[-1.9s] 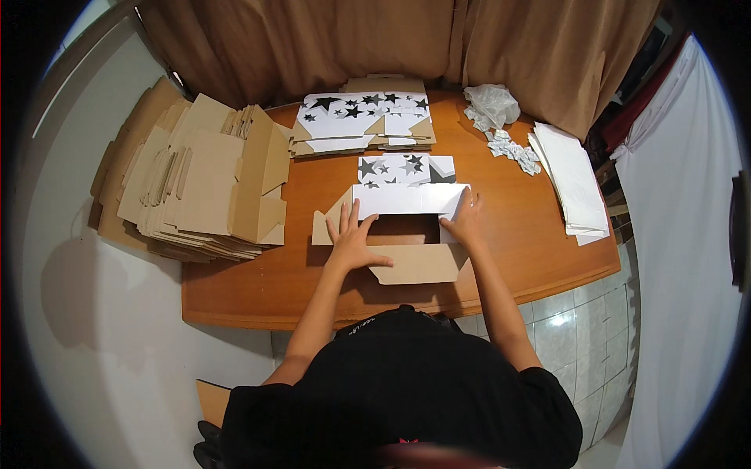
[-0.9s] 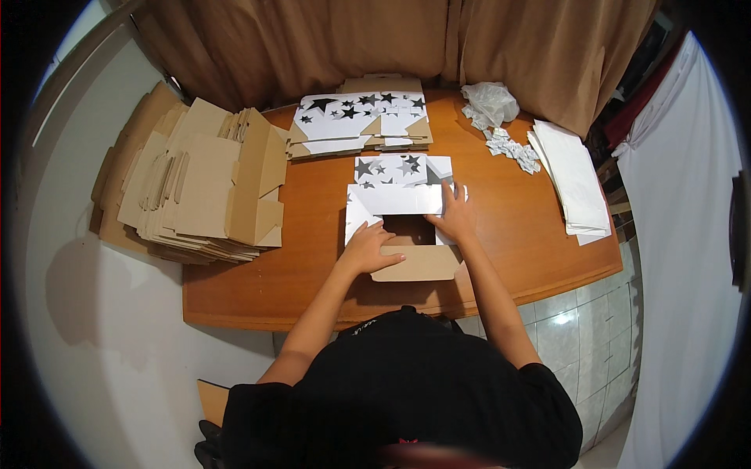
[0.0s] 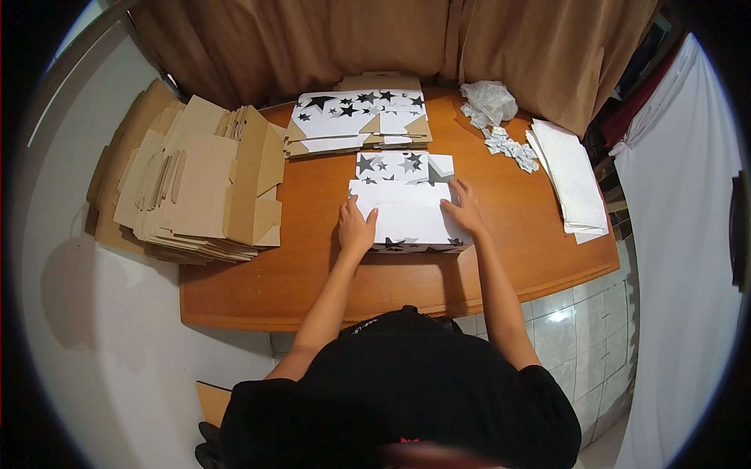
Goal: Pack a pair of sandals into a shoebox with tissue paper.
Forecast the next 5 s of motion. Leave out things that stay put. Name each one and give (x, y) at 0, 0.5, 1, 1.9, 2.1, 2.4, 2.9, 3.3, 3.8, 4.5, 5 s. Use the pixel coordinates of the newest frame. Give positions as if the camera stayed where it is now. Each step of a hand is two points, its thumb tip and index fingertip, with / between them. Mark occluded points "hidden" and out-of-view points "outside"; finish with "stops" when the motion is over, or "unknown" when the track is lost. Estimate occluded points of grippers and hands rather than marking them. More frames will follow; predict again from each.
white shoebox with black stars: (408, 209) (405, 210) (400, 206) (372, 201) (383, 201) (395, 200) (391, 202) (389, 201) (391, 203) (431, 186) (492, 177)
left hand: (374, 211)/(353, 195) (377, 218)/(352, 199) (361, 224)/(341, 220) (426, 258)/(440, 246) (398, 248)/(395, 232) (350, 244)/(336, 231) (353, 248)/(340, 230) (355, 253)/(339, 229) (349, 235)/(339, 219) (377, 223)/(368, 203) (425, 215)/(415, 195)
right hand: (441, 202)/(451, 182) (437, 215)/(448, 182) (436, 205)/(447, 180) (439, 213)/(436, 219) (452, 214)/(444, 215) (463, 216)/(453, 216) (400, 234)/(402, 220) (379, 243)/(379, 241) (428, 228)/(434, 212) (481, 217)/(487, 204) (547, 209)/(554, 205)

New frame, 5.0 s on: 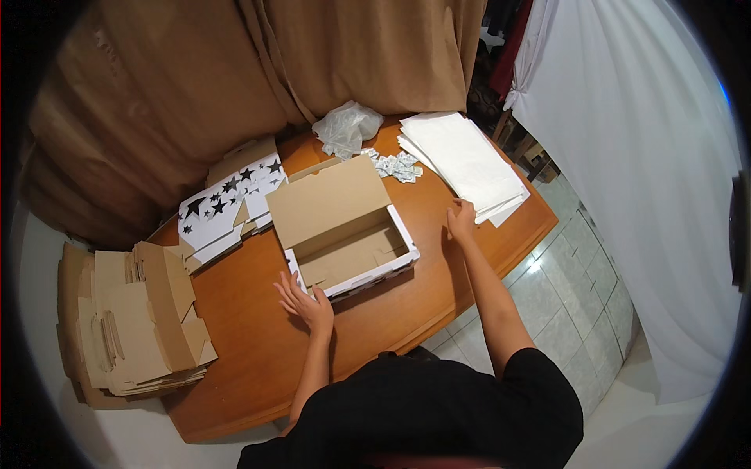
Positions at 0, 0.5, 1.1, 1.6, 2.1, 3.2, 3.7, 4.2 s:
white shoebox with black stars: (345, 237) (345, 234) (306, 269) (249, 320) (249, 320) (290, 305) stops
white tissue paper sheet: (466, 163) (464, 160) (458, 161) (303, 224) (292, 279) (281, 281) (278, 289) (227, 344)
left hand: (315, 287)/(297, 274) (375, 290)/(364, 287) (348, 315)/(337, 309) (305, 318)/(299, 296) (283, 310)/(277, 300) (335, 325)/(326, 322) (335, 336)/(330, 320) (324, 341)/(319, 325)
right hand: (448, 209)/(454, 200) (460, 197)/(461, 194) (445, 179)/(449, 174) (307, 284)/(307, 278) (283, 320)/(287, 311) (308, 266)/(295, 241) (310, 266)/(299, 240) (323, 257)/(323, 227)

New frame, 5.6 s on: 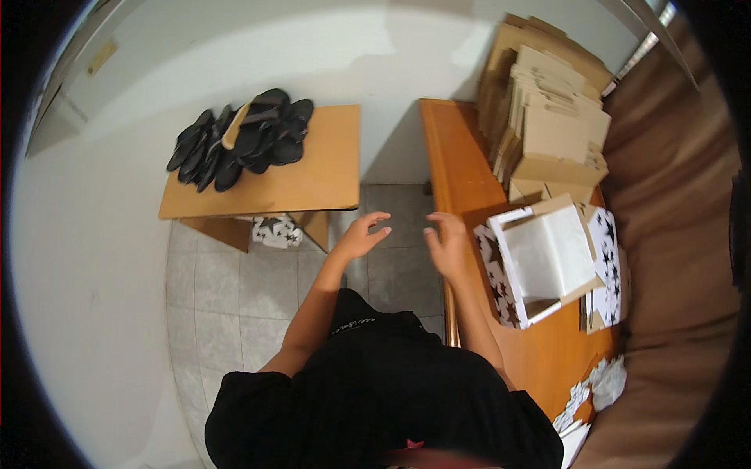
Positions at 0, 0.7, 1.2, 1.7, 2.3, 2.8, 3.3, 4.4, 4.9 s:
black thong sandal: (189, 140) (189, 140) (191, 143) (192, 136) (195, 134) (209, 114) (378, 120) (548, 190) (558, 212)
black thong sandal: (202, 150) (202, 150) (202, 150) (202, 150) (204, 153) (218, 142) (364, 160) (540, 272) (526, 268)
left hand: (390, 229)/(390, 215) (228, 180)/(216, 178) (184, 164)/(187, 173) (192, 157)/(191, 163) (195, 155)/(197, 159) (196, 151)/(199, 147) (333, 122)/(339, 121) (512, 173)/(509, 166) (526, 197)/(523, 193)
right hand: (432, 233)/(436, 220) (260, 176)/(257, 165) (227, 165)/(224, 151) (229, 163)/(225, 150) (228, 165)/(225, 154) (252, 131)/(261, 121) (468, 144)/(465, 144) (569, 317)/(564, 313) (545, 311)/(546, 312)

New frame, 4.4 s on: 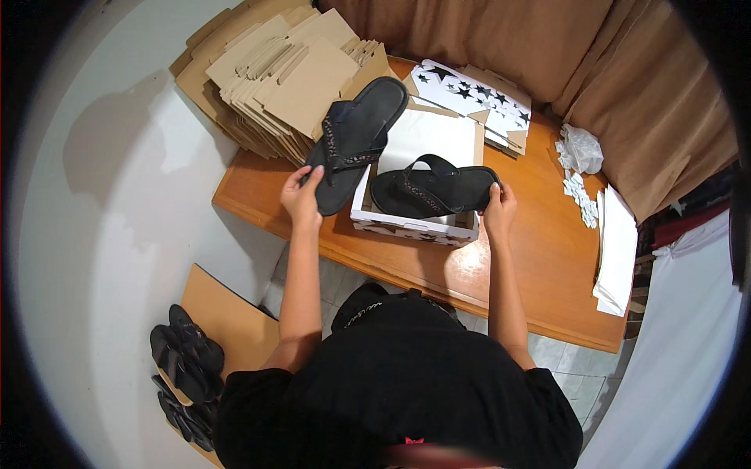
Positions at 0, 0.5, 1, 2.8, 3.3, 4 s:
white shoebox with black stars: (417, 199) (417, 199) (415, 183) (421, 180) stops
black thong sandal: (356, 142) (387, 137) (400, 143) (469, 176) (427, 194) (421, 199)
black thong sandal: (434, 190) (422, 198) (418, 204) (403, 199) hidden hidden
left hand: (319, 169)/(311, 167) (352, 157)/(347, 157) (359, 157)/(354, 157) (372, 181)/(359, 159) (365, 190)/(357, 165) (367, 193)/(360, 161)
right hand: (497, 183)/(490, 183) (476, 200)/(477, 197) (461, 217)/(469, 205) (490, 175)/(505, 165) (455, 206)/(475, 198) (449, 220)/(467, 223)

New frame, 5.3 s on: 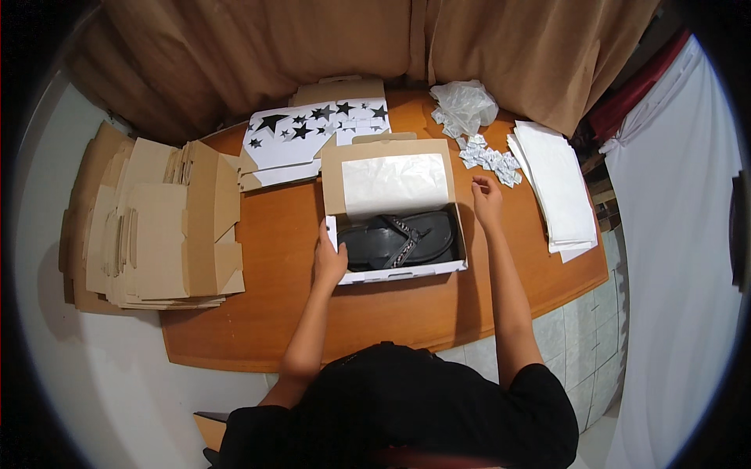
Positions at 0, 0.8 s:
right hand: (474, 184)/(474, 179) (467, 170)/(470, 167)

